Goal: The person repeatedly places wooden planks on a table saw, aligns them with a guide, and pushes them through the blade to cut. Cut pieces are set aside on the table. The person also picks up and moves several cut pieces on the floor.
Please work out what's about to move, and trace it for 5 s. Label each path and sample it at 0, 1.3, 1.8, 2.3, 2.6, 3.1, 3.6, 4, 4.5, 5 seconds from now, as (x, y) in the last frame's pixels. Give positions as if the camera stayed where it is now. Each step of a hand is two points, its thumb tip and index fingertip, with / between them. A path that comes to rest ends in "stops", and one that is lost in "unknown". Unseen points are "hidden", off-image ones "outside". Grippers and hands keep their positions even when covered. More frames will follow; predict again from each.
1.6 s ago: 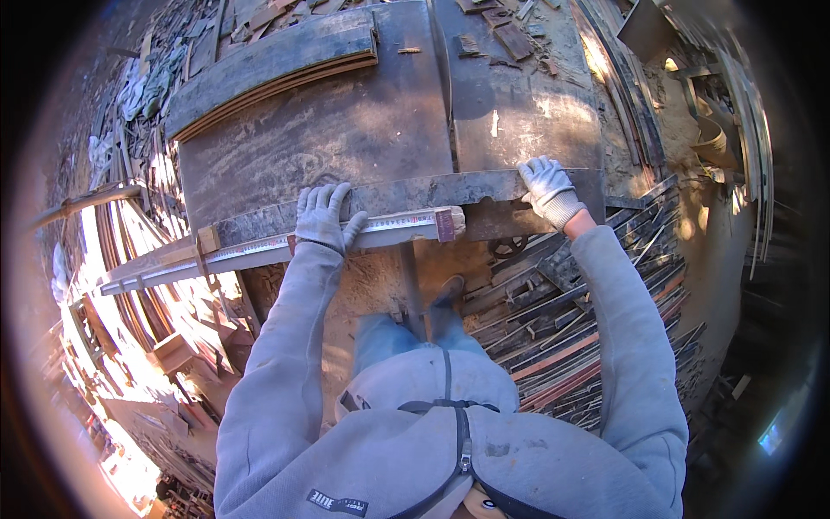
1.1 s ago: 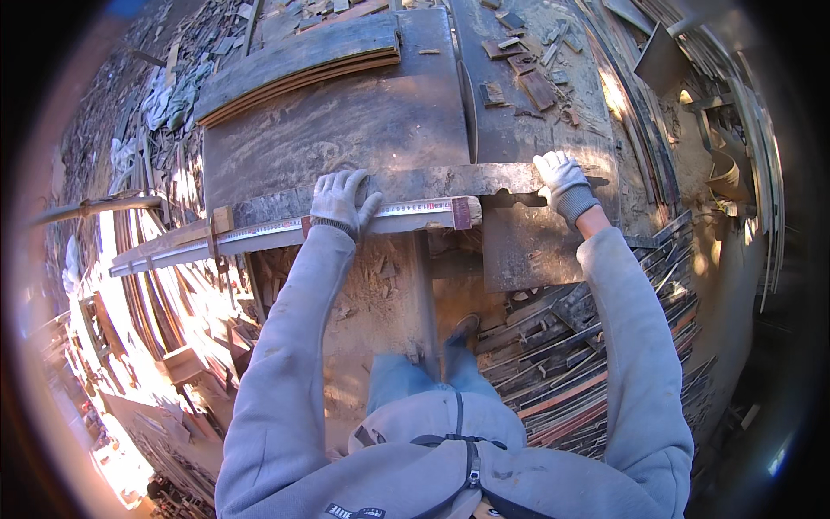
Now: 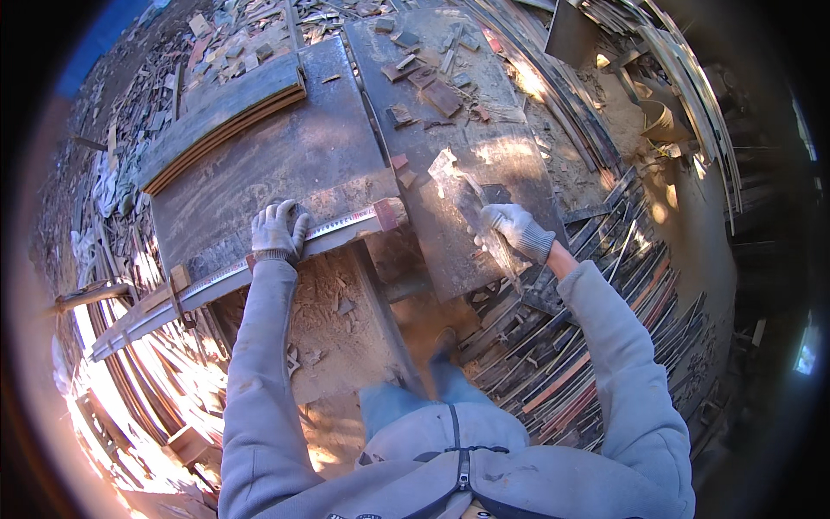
sliding saw table with ruler fence: (279, 162) (267, 176) (267, 173) (268, 176) (263, 178) (276, 175) (341, 179) stops
long dark plywood plank: (285, 228) (277, 207) (280, 216) (285, 232) (275, 236) (288, 242) (338, 255) (383, 267) (344, 169) (253, 156)
jagged plywood offcut: (477, 214) (390, 189) (393, 179) (390, 170) (357, 175) (401, 202) (387, 237) hidden hidden hidden
mottled dark plywood plank: hidden hidden hidden hidden hidden hidden hidden (376, 298) (376, 298) (358, 281)
left hand: (305, 218)/(292, 204) (370, 264)/(350, 200) (368, 254)/(350, 193) (367, 247)/(349, 187) (370, 249)/(351, 188) (420, 290)/(393, 216) (343, 299)/(332, 266) (348, 317)/(339, 294) (306, 243)/(312, 212) (270, 206)/(280, 177)
right hand: (484, 210)/(473, 220) (440, 179)/(432, 173) (439, 174)/(435, 169) (434, 168)/(433, 161) (476, 257)/(491, 265) (411, 198)/(435, 187) (408, 212)/(417, 205) (713, 240)/(704, 236) (510, 239)/(500, 232) (509, 210)/(509, 207)

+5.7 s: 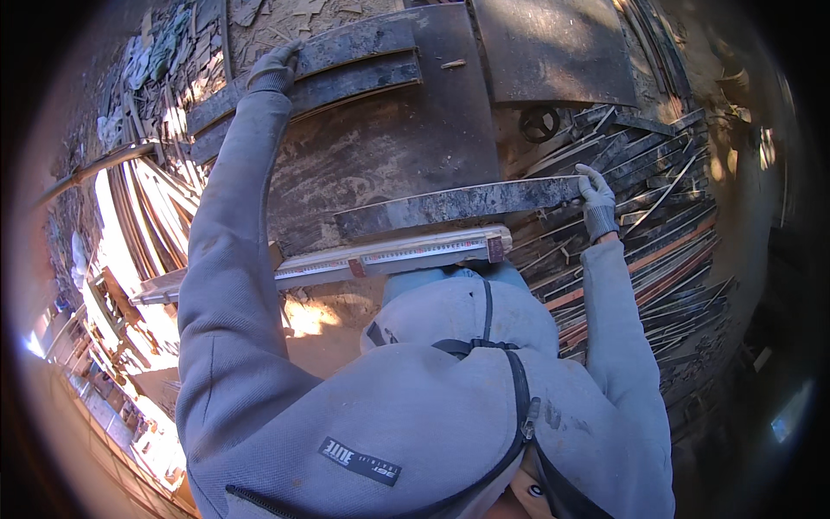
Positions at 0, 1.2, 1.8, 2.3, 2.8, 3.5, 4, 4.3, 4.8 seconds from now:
sliding saw table with ruler fence: (370, 149) (385, 141) outside outside (330, 10) (343, 67) (348, 50) (346, 38) (342, 33)
long dark plywood plank: (298, 62) outside stops
mottled dark plywood plank: (460, 202) (535, 169) (504, 28) outside (426, 49) hidden hidden hidden hidden
cut dark plywood board: hidden hidden hidden (546, 20) (542, 51) (482, 106) (490, 98) (482, 78) (438, 58)
left hand: (289, 61)/(292, 44) (451, 217)/(437, 166) (416, 66)/(407, 18) (406, 26)/outside (426, 87)/(399, 26) (453, 161)/(432, 88) (451, 145)/(430, 82) (445, 129)/(427, 63) (433, 110)/(429, 44)
right hand: (580, 178)/(576, 168) (636, 175)/(631, 146) (614, 60)/(609, 29) (609, 47)/(607, 21) (610, 108)/(612, 85) (556, 115)/(547, 83) (562, 108)/(550, 77) (558, 87)/(545, 57) (555, 69)/(544, 39)

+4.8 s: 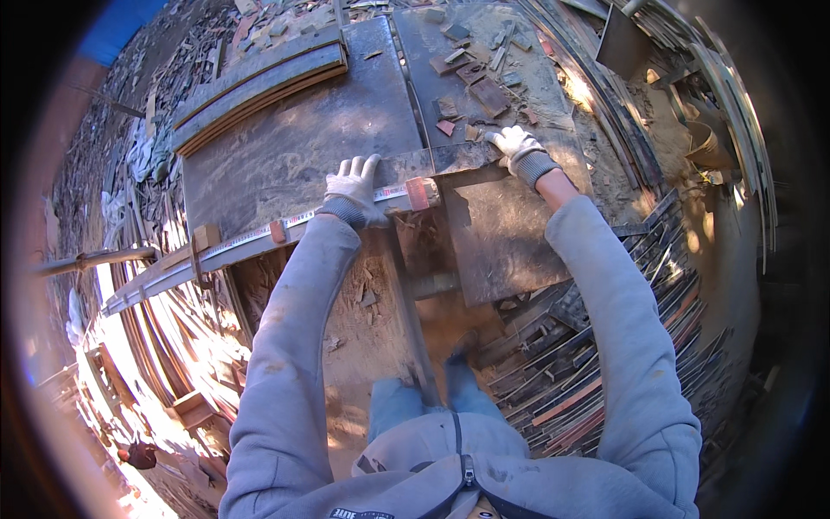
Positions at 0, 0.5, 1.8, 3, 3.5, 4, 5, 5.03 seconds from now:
sliding saw table with ruler fence: (305, 143) (314, 140) (375, 183) (318, 101) (326, 29) (324, 42) (451, 95) (451, 95)
mottled dark plywood plank: hidden hidden (376, 132) outside outside outside outside outside
cut dark plywood board: (389, 167) (391, 169) (382, 125) outside outside outside outside outside
short tapered plywood offcut: (469, 156) (524, 191) (531, 184) (448, 139) (416, 50) (416, 74) (640, 376) (682, 375)
left hand: (383, 218)/(377, 153) (388, 231)/(377, 159) (324, 186)/(329, 197) (449, 186)/(434, 127) (412, 79)/(411, 43) (425, 106)/(413, 67) (493, 161)/(472, 136) (504, 167)/(483, 142)
right hand: (502, 164)/(488, 136) (543, 223)/(530, 215) (571, 202)/(559, 198) (541, 269)/(536, 275) (558, 301)/(550, 306) (543, 290)/(538, 294) (641, 347)/(633, 360) (683, 358)/(674, 368)

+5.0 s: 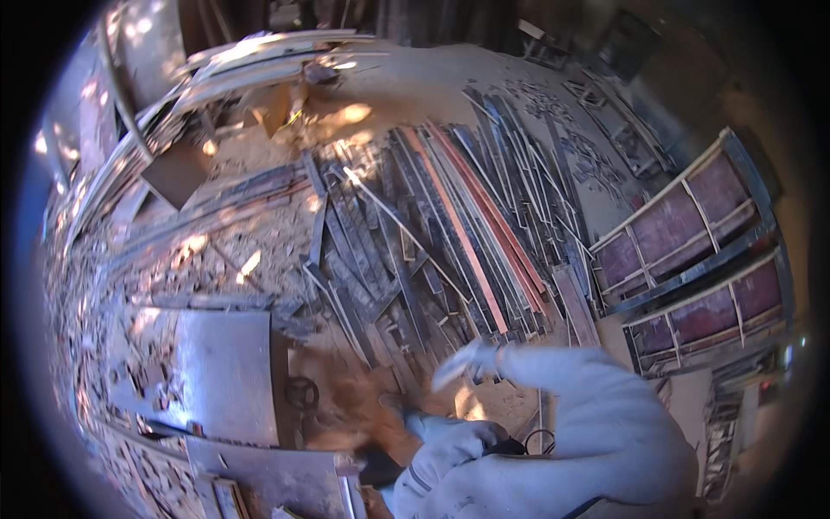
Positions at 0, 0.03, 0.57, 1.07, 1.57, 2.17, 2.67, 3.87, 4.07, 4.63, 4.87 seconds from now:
mottled dark plywood plank: (285, 513) (286, 509) (311, 417) (323, 398) (624, 137) hidden hidden hidden hidden hidden hidden
cut dark plywood board: (285, 513) (286, 509) (311, 414) (324, 395) (625, 136) hidden hidden hidden hidden hidden hidden
short tapered plywood offcut: (454, 368) (466, 329) hidden hidden hidden hidden hidden hidden hidden hidden hidden
left hand: (307, 458)/(284, 453) (311, 454)/(288, 448) (321, 429)/(310, 391) (331, 407)/(322, 396) (311, 449)/(314, 447) (335, 464)/(348, 466) (279, 348)/(248, 334) (251, 353)/(237, 361) (254, 353)/(240, 360) (251, 360)/(241, 356) (251, 357)/(240, 354)
right hand: (433, 367)/(441, 371) (453, 328)/(459, 333) (381, 359)/(365, 351) (343, 408)/(336, 388) (612, 204)/(610, 192) (477, 335)/(476, 337) (384, 300)/(383, 298) (294, 327)/(292, 329) (289, 331)/(287, 333) (281, 316)/(275, 318) (293, 330)/(290, 332)

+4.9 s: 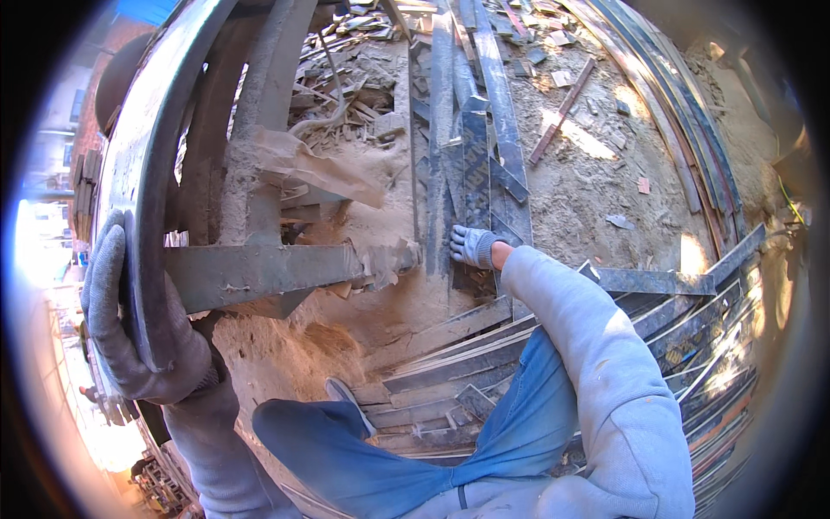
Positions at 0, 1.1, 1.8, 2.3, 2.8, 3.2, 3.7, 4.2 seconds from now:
short dark board with yellow lettering: (476, 169) (603, 193) stops
short blue-black board: hidden (474, 200) (474, 200) (449, 215) (479, 211) (585, 170) stops
narrow dark wooden strip: (495, 173) (495, 173) (495, 173) (495, 173) (495, 173) (495, 173) (461, 195) (473, 417)
long blue-grey plank: (499, 97) (499, 97) (513, 102) (523, 115) (523, 115) (523, 115) (523, 115) hidden
long dusty grey plank: (440, 130) (441, 98) (483, 149) stops
left hand: (132, 273)/(107, 238) (130, 284)/(112, 274) (126, 280)/(118, 246) (107, 294)/(92, 262) (124, 298)/(112, 262) (127, 299)/(116, 261) (151, 260)/(115, 226) (220, 226)/(197, 160)
right hand: (465, 258)/(461, 251) (422, 214)/(459, 175) (524, 171)/(546, 156) (458, 231)/(474, 199) (499, 235)/(505, 208) (489, 174)/(508, 135) (464, 247)/(461, 247) (534, 447)/(540, 412)

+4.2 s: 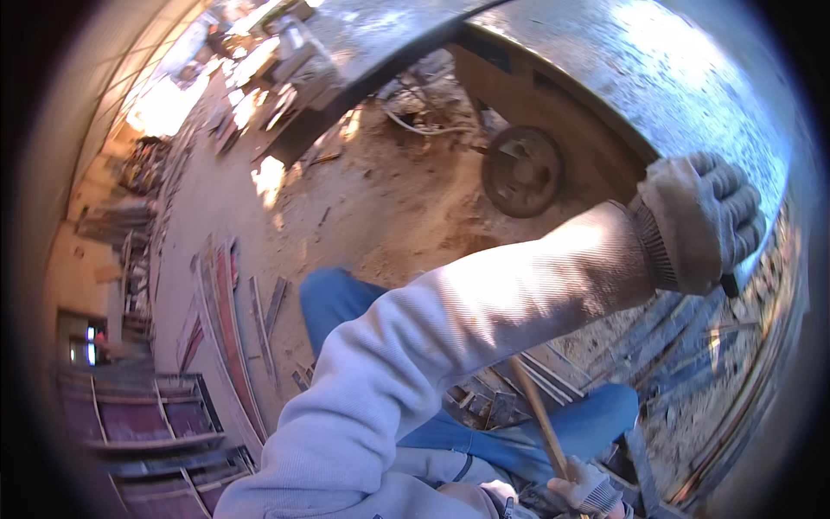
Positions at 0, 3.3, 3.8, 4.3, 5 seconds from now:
long blue-grey plank: hidden (689, 319) (690, 305) (687, 299) (680, 322)
right hand: (547, 477)/(563, 459) (623, 361)/(640, 373) (630, 337)/(648, 351) (605, 364)/(627, 375) (591, 401)/(605, 414)

